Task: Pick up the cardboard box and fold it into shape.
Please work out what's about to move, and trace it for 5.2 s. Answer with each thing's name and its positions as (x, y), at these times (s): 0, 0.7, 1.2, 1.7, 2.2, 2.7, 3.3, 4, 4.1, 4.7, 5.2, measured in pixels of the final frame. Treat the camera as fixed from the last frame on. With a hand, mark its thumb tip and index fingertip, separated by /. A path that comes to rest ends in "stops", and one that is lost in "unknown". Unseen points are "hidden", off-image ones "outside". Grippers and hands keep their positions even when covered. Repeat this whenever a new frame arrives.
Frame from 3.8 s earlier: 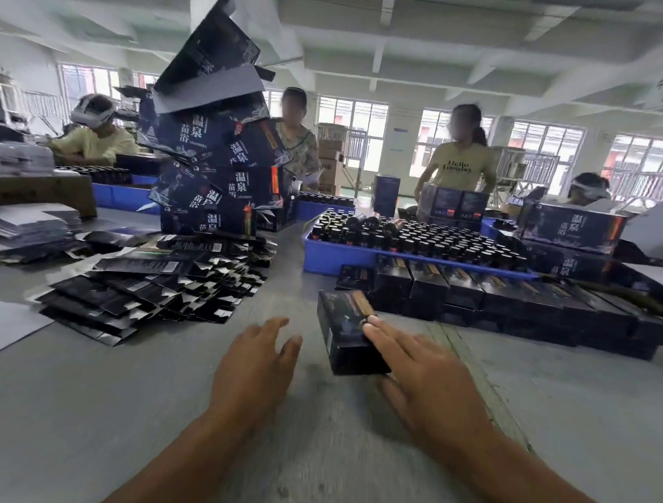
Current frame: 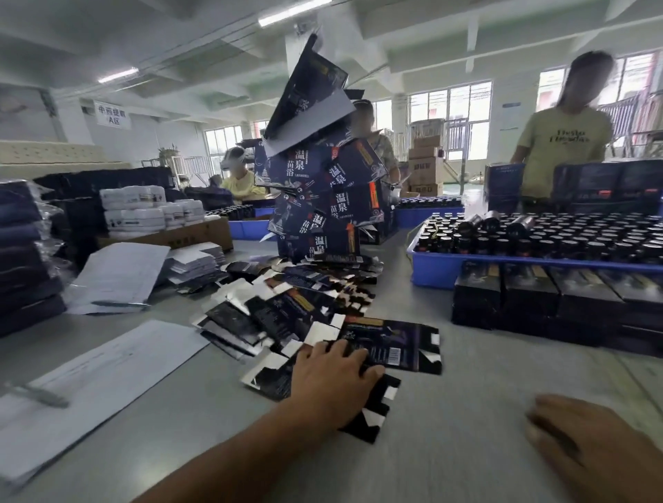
black printed cardboard box: (385, 343) (385, 343) (383, 372) (374, 368) (484, 353) (468, 362) (491, 363) (478, 362) (475, 362) (465, 356) (475, 359)
black printed cardboard box: hidden (265, 462) (252, 446) stops

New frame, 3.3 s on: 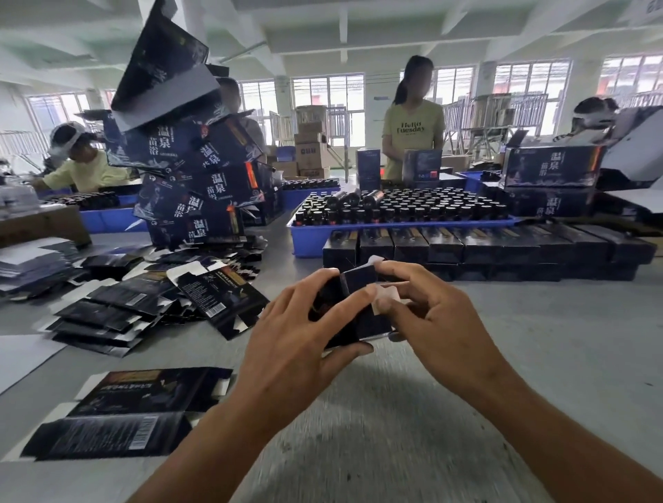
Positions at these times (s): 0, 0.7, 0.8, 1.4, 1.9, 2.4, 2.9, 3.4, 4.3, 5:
black printed cardboard box: (347, 305) (339, 306) (337, 307) (331, 305) (337, 305) (340, 309) (345, 314) (348, 317) (355, 340) (357, 340)
left hand: (370, 347)/(364, 277) (353, 346)/(352, 300) (351, 346)/(349, 301) (340, 344)/(343, 290) (347, 342)/(351, 298) (360, 348)/(336, 263) (370, 353)/(342, 271) (367, 354)/(357, 271) (349, 333)/(330, 293) (338, 311)/(337, 277)
right hand: (377, 295)/(368, 256) (376, 299)/(381, 256) (379, 299)/(368, 272) (354, 333)/(349, 277) (371, 318)/(368, 263) (366, 305)/(362, 282) (369, 307)/(361, 298) (353, 312)/(366, 263) (371, 308)/(380, 270) (371, 307)/(367, 270)

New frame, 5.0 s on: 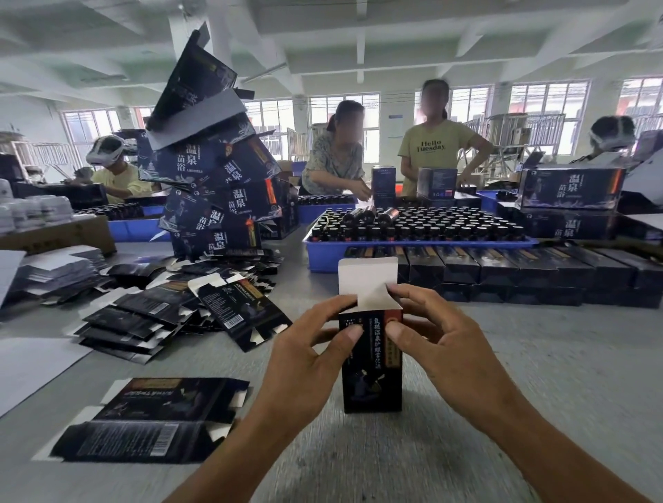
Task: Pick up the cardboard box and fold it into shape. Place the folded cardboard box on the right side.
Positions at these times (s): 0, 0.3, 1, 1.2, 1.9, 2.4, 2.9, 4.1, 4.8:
black printed cardboard box: (372, 358) (373, 360) (371, 359) (371, 359) (371, 358) (371, 352) (351, 355) (315, 283) (322, 281)
left hand: (356, 328)/(356, 295) (348, 318)/(364, 302) (349, 315)/(358, 299) (349, 317)/(352, 301) (343, 317)/(355, 297) (360, 348)/(353, 288) (328, 327)/(311, 307) (342, 411)/(317, 392) (280, 331)/(278, 330)
right hand: (389, 325)/(387, 290) (401, 308)/(387, 293) (399, 304)/(395, 295) (399, 310)/(396, 300) (399, 315)/(392, 311) (387, 331)/(388, 301) (341, 400)/(337, 348) (324, 296)/(314, 273) (331, 315)/(319, 316)

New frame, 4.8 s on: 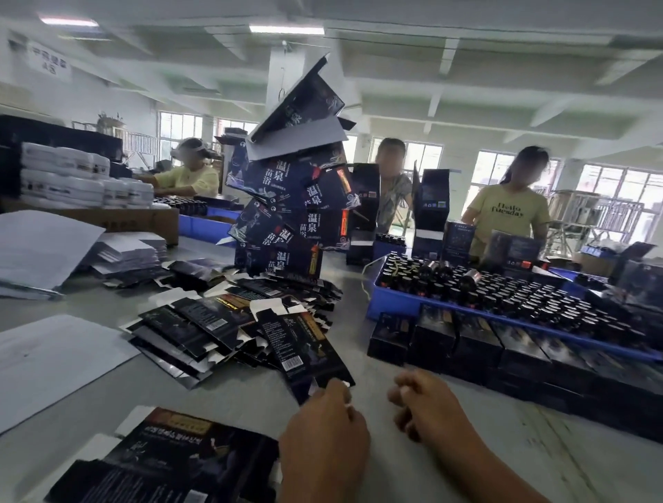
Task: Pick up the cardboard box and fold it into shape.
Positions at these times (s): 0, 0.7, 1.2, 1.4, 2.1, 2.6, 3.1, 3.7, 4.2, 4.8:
black printed cardboard box: (304, 351) (315, 356) (452, 424) (482, 444) (494, 483) (509, 491) (535, 482) (523, 477) stops
left hand: (352, 399)/(350, 396) (309, 379)/(322, 380) (483, 466)/(490, 457) outside/(527, 493) outside/(505, 386) outside/(515, 424) outside/(581, 470) outside/(560, 480) outside/(558, 462) outside/(558, 484)
right hand: (407, 389)/(392, 386) (483, 493)/(470, 495) (537, 472)/(524, 475) (573, 489)/(563, 484) (617, 484)/(599, 471) outside/(573, 460) (604, 502)/(618, 427) outside/(639, 473) outside/(575, 462) outside/(578, 467)

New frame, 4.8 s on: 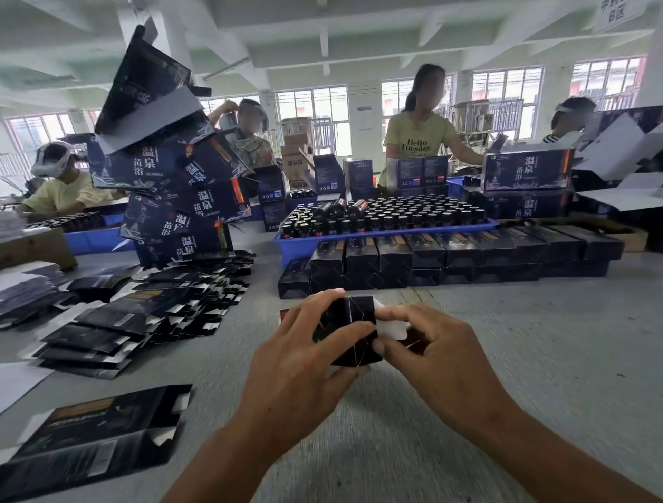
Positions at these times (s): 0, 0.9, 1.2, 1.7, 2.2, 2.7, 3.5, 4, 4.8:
black printed cardboard box: (344, 330) (350, 333) (356, 335) (355, 335) (358, 335) (354, 323) (367, 359) stops
left hand: (365, 367)/(365, 325) (379, 372)/(347, 284) (386, 371)/(354, 289) (386, 374)/(354, 288) (386, 369)/(372, 294) (320, 304)/(289, 272) (349, 332)/(347, 292) (339, 321)/(351, 303) (342, 317)/(351, 302)
right hand: (375, 340)/(371, 309) (378, 328)/(376, 315) (382, 330)/(377, 325) (380, 327)/(377, 316) (363, 351)/(377, 280) (372, 379)/(369, 337) (389, 317)/(384, 282) (395, 310)/(386, 299) (399, 307)/(388, 288)

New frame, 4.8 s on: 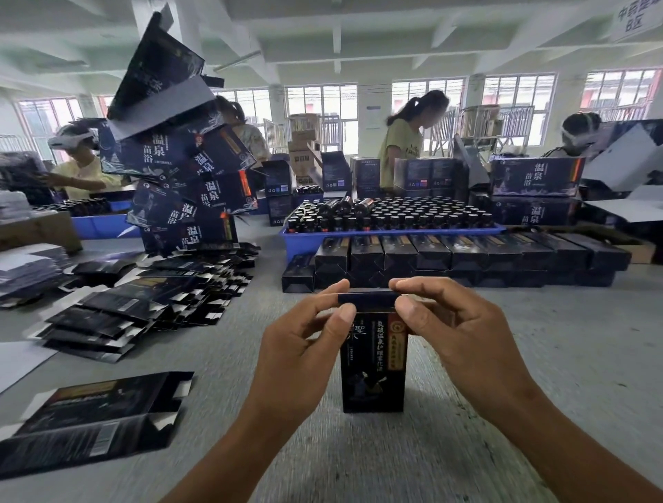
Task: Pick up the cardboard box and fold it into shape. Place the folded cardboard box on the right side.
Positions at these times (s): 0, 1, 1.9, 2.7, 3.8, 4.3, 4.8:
black printed cardboard box: (373, 355) (369, 348) (311, 299) (296, 259) (302, 255) stops
left hand: (348, 311)/(358, 297) (363, 341)/(353, 287) (273, 321)/(270, 313) (292, 343)/(292, 343) unknown
right hand: (406, 305)/(395, 285) (388, 325)/(387, 278) (347, 344)/(336, 295) (301, 273)/(304, 246) unknown

